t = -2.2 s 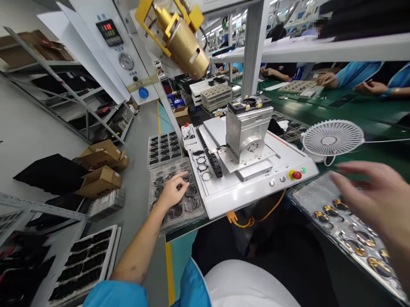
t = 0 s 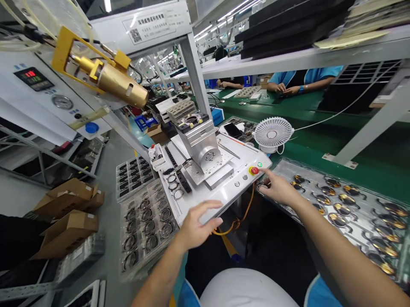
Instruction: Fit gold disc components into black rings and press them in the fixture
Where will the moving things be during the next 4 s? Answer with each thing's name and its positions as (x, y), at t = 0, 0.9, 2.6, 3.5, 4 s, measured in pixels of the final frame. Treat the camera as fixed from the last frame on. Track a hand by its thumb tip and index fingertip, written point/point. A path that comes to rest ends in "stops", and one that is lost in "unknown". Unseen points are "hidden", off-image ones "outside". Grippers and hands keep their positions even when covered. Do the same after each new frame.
black ring: (265, 182) (229, 244) (220, 255) (232, 256) (220, 243)
gold disc component: (299, 179) (298, 179) (207, 238) (230, 222) (229, 232)
left hand: (220, 220)/(222, 207) (233, 252)/(230, 235) (229, 273)/(215, 225) (240, 272)/(235, 234) (228, 260)/(221, 230)
right hand: (258, 189)/(256, 172) (298, 179)/(296, 177) unknown

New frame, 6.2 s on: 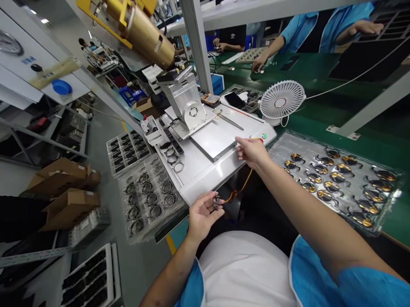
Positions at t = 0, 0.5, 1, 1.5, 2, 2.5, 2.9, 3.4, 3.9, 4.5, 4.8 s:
black ring: (216, 202) (218, 201) (218, 202) (301, 181) hidden hidden hidden hidden hidden hidden hidden
black ring: (173, 74) (173, 74) (173, 74) (173, 74) (173, 74) (173, 74) (193, 75) (218, 64) (266, 149) (262, 157) (239, 209)
black ring: hidden hidden hidden hidden hidden (134, 183) (139, 158) (197, 85) (193, 86) (173, 74) (173, 74)
gold disc component: (216, 202) (218, 201) (218, 202) (301, 181) hidden hidden hidden hidden hidden hidden hidden
left hand: (222, 212)/(215, 195) (226, 210)/(214, 189) (224, 210)/(215, 191) (224, 212)/(220, 197) (144, 183)/(145, 182) (140, 176)/(141, 184) (138, 167)/(138, 165) (194, 73)/(195, 82) (210, 101)/(198, 79) (229, 205)/(229, 192) (238, 219)/(237, 201)
right hand: (230, 137)/(239, 143) (215, 200)/(226, 203) (215, 203)/(227, 204) (294, 178)/(302, 184) unknown

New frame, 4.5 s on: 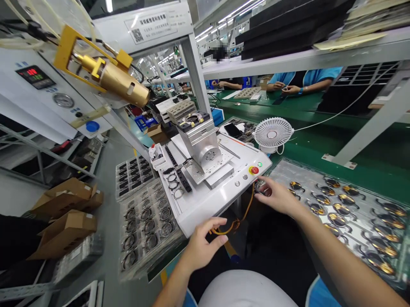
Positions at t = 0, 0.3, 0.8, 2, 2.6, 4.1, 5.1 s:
black ring: (260, 186) (237, 243) (235, 243) (221, 247) (235, 261) (220, 244) (221, 245)
gold disc component: (295, 185) (295, 185) (295, 184) (220, 228) (227, 231) (220, 244) (221, 245)
left hand: (227, 237)/(227, 222) (237, 255)/(237, 233) (240, 254)/(235, 234) (223, 258)/(224, 222) (246, 281)/(228, 228) (226, 265)/(217, 231) (224, 265)/(214, 233)
right hand: (254, 196)/(253, 178) (237, 270)/(234, 226) (295, 185)/(294, 183) (229, 170)/(235, 173) (227, 227)/(225, 221) (219, 247)/(231, 239) (216, 247)/(229, 238)

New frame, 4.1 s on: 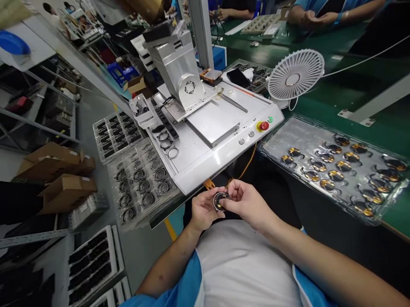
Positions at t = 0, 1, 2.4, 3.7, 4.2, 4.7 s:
black ring: (220, 201) (221, 202) (213, 192) (359, 173) hidden hidden
gold disc component: (220, 201) (229, 199) (211, 196) (365, 172) hidden hidden
left hand: (226, 218)/(216, 190) (223, 218)/(213, 191) (220, 201)/(208, 178) (220, 200)/(219, 187) (152, 177)/(156, 170) (118, 178)/(121, 186)
right hand: (219, 204)/(232, 196) (216, 204)/(229, 196) (228, 130)/(240, 138) (327, 166)/(333, 174) unknown

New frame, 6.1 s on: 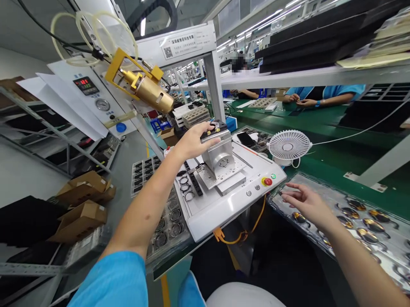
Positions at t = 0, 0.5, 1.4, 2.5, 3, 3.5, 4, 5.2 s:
black ring: (283, 193) (272, 195) (242, 254) (238, 264) (229, 253) (232, 265) (248, 270) (230, 250)
black ring: (210, 129) (198, 121) stops
gold disc component: hidden hidden (294, 213) (242, 248) (229, 236) (223, 247) (244, 233) (238, 250)
left hand: (217, 137)/(214, 130) (217, 209)/(220, 191) (246, 267)/(243, 243) (234, 276)/(243, 243) (228, 260)/(233, 234) (238, 284)/(228, 236) (259, 297)/(247, 241) (234, 268)/(228, 239)
right hand: (279, 193)/(282, 184) (270, 195)/(273, 176) (283, 216)/(283, 212) (249, 243)/(247, 249) (245, 198)/(250, 203) (246, 188)/(254, 191) (243, 227)/(242, 228) (235, 248)/(244, 252)

